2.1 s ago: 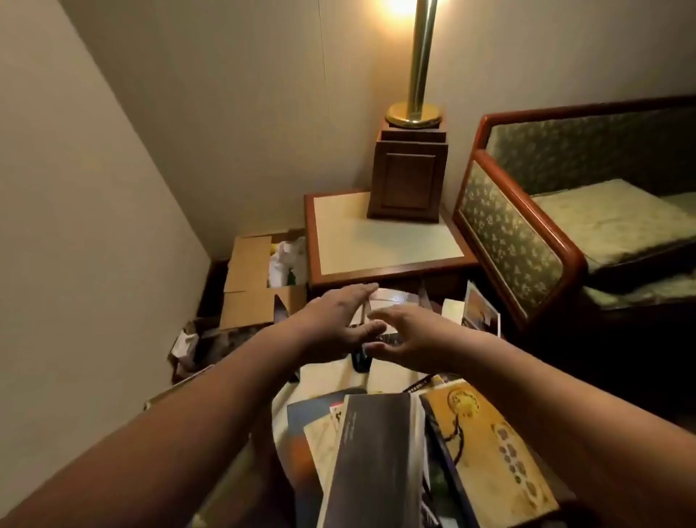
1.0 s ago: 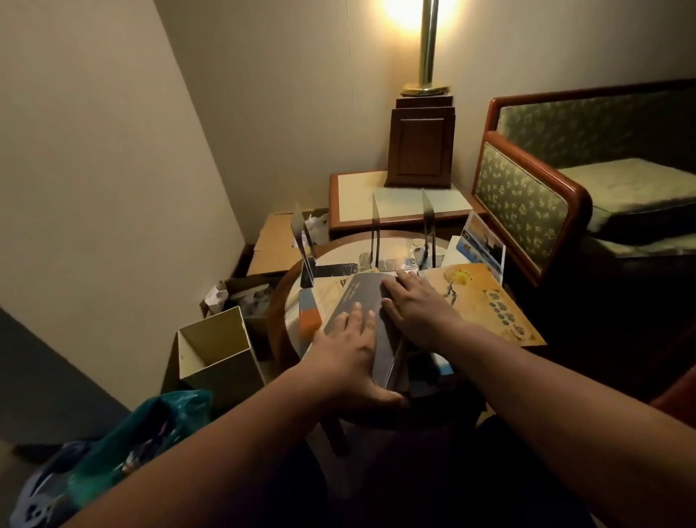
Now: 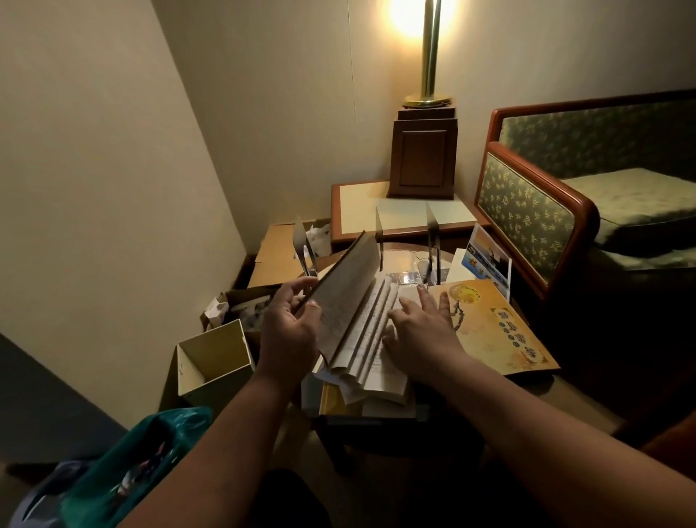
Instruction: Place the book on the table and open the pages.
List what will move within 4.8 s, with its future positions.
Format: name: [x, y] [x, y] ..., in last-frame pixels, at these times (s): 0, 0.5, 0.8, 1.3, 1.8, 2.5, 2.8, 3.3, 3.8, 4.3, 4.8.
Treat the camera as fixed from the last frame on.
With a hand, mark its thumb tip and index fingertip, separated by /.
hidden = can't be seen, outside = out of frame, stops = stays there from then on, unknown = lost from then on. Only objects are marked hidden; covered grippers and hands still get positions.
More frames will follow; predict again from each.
dark grey paperback book: [364, 321] [347, 319] [339, 323] [338, 324] [346, 322] [349, 318] [350, 318] [352, 320] [349, 318] [347, 320] [336, 313]
left hand: [314, 298]/[315, 279] [284, 295]/[276, 279] [289, 315]/[278, 281] [332, 341]/[326, 308] [353, 360]/[349, 324] [351, 361]/[344, 322] [355, 365]/[353, 333] [353, 362]/[352, 336] [327, 344]/[336, 328] [312, 354]/[319, 333] [309, 354]/[316, 321]
right hand: [382, 331]/[385, 305] [350, 329]/[360, 305] [343, 340]/[346, 297] [348, 340]/[345, 300] [359, 341]/[370, 299] [365, 337]/[368, 299] [377, 334]/[374, 295] [364, 342]/[368, 293] [354, 346]/[357, 289] [354, 356]/[357, 307] [325, 322]/[336, 284]

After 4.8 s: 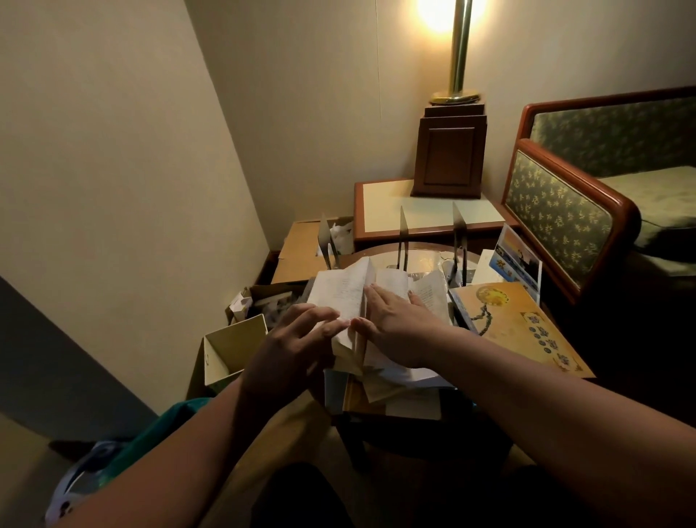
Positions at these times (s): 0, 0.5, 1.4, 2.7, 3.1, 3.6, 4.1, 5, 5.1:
dark grey paperback book: [364, 312] [358, 318] [368, 327] [366, 334] [370, 333] [373, 331] [379, 329] [370, 321] [367, 322]
left hand: [335, 351]/[342, 319] [309, 372]/[329, 343] [359, 362]/[352, 326] [363, 364]/[348, 330] [356, 307]/[345, 285] [369, 322]/[357, 293] [368, 329]/[355, 299] [348, 293]/[354, 282] [353, 292]/[351, 285]
right hand: [351, 320]/[363, 283] [342, 342]/[347, 300] [361, 330]/[366, 295] [362, 334]/[366, 298] [363, 333]/[366, 299] [371, 327]/[369, 297] [390, 314]/[389, 281] [390, 310]/[378, 296] [387, 312]/[375, 296]

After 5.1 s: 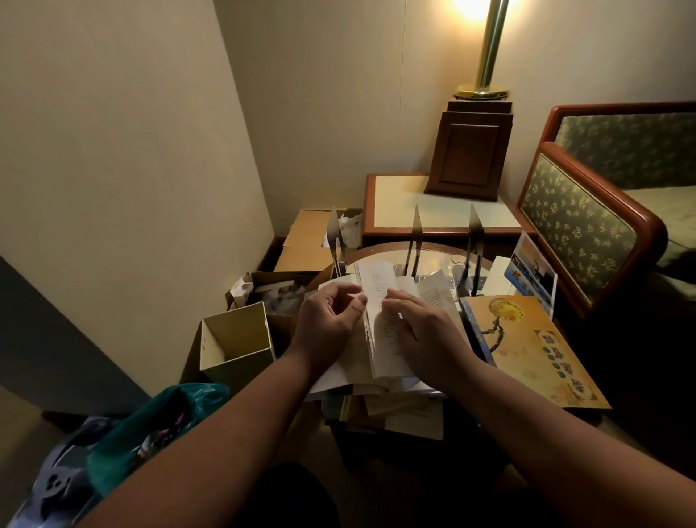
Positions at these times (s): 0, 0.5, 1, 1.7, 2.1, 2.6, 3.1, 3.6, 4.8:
dark grey paperback book: [373, 329] [367, 331] [371, 334] [387, 335] [385, 335] [382, 337] [383, 337] [384, 341] [398, 338]
left hand: [361, 296]/[359, 288] [336, 316]/[332, 310] [316, 336]/[316, 328] [372, 351]/[352, 323] [368, 355]/[363, 313] [365, 342]/[363, 308] [369, 303]/[365, 280] [373, 360]/[366, 321] [370, 316]/[360, 289]
right hand: [395, 321]/[383, 302] [367, 316]/[362, 289] [341, 349]/[339, 314] [378, 347]/[371, 314] [376, 341]/[381, 300] [374, 343]/[377, 303] [374, 344]/[376, 304] [376, 343]/[377, 304] [399, 332]/[409, 294]

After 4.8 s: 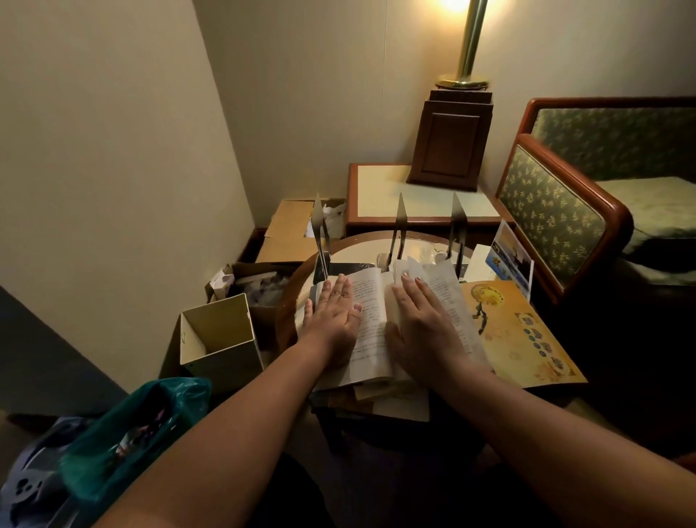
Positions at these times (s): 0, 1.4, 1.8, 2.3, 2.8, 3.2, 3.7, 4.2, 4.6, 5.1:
dark grey paperback book: [385, 323] [385, 317] [374, 322] [369, 324] stops
left hand: [357, 303]/[346, 277] [351, 290]/[357, 287] [352, 299]/[342, 284] [339, 313]/[335, 292] [354, 324]/[348, 292] [345, 324]/[338, 294] [342, 288]/[339, 267] [347, 334]/[340, 301] [347, 365]/[342, 325] [339, 301]/[327, 279]
right hand: [387, 317]/[396, 280] [400, 311]/[399, 278] [380, 306]/[367, 284] [350, 332]/[363, 286] [362, 325]/[367, 285] [352, 331]/[359, 290] stops

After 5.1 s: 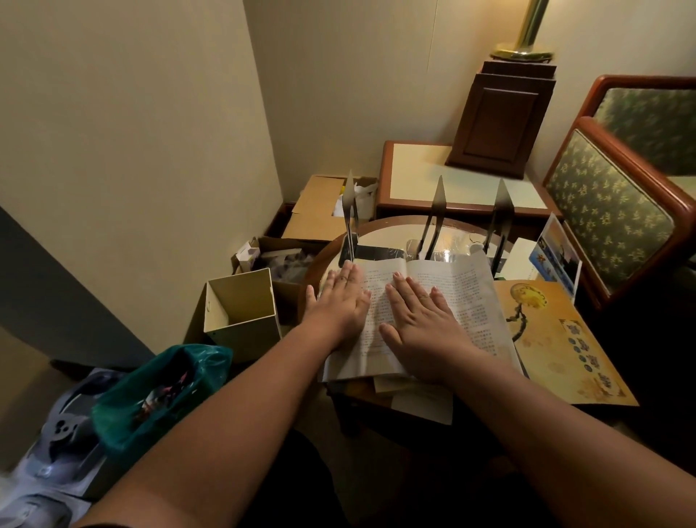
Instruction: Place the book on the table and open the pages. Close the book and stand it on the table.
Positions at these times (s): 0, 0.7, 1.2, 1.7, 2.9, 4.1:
dark grey paperback book: [394, 318] [396, 317] [398, 303] [454, 323] [403, 318] [371, 355]
left hand: [365, 288]/[354, 263] [366, 316]/[339, 292] [381, 304]/[351, 258] [436, 246]/[459, 245] [392, 311]/[380, 276] [338, 327]/[317, 312]
right hand: [379, 321]/[387, 280] [380, 321]/[389, 279] [396, 308]/[403, 270] [464, 235]/[466, 236] [407, 320]/[418, 276] [368, 329]/[360, 290]

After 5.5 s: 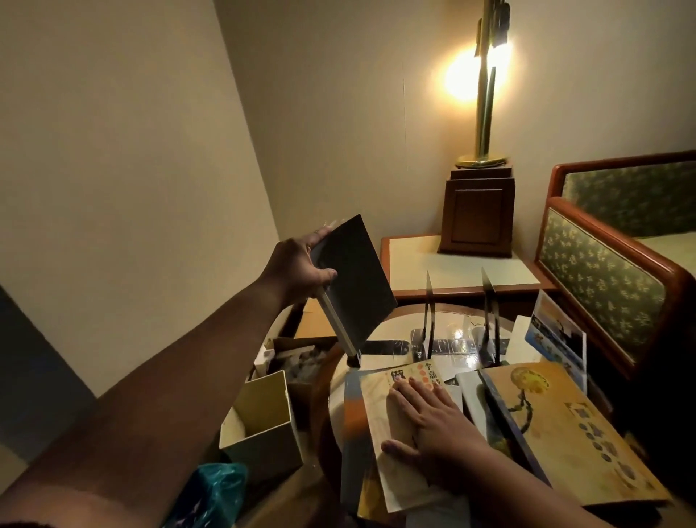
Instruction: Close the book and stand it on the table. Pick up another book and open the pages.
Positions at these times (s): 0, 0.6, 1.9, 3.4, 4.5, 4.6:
dark grey paperback book: [353, 283] [378, 303] [361, 300] [377, 293] [387, 310] [387, 310]
left hand: [336, 271]/[331, 221] [365, 297]/[365, 260] [354, 306]/[352, 279] [382, 316]/[375, 284] [445, 397]/[430, 362] [443, 396]/[430, 363]
right hand: [382, 441]/[390, 381] [381, 435]/[387, 377] [355, 295]/[367, 301] [382, 303]/[391, 305] [552, 335]/[572, 326] [543, 342]/[576, 323]

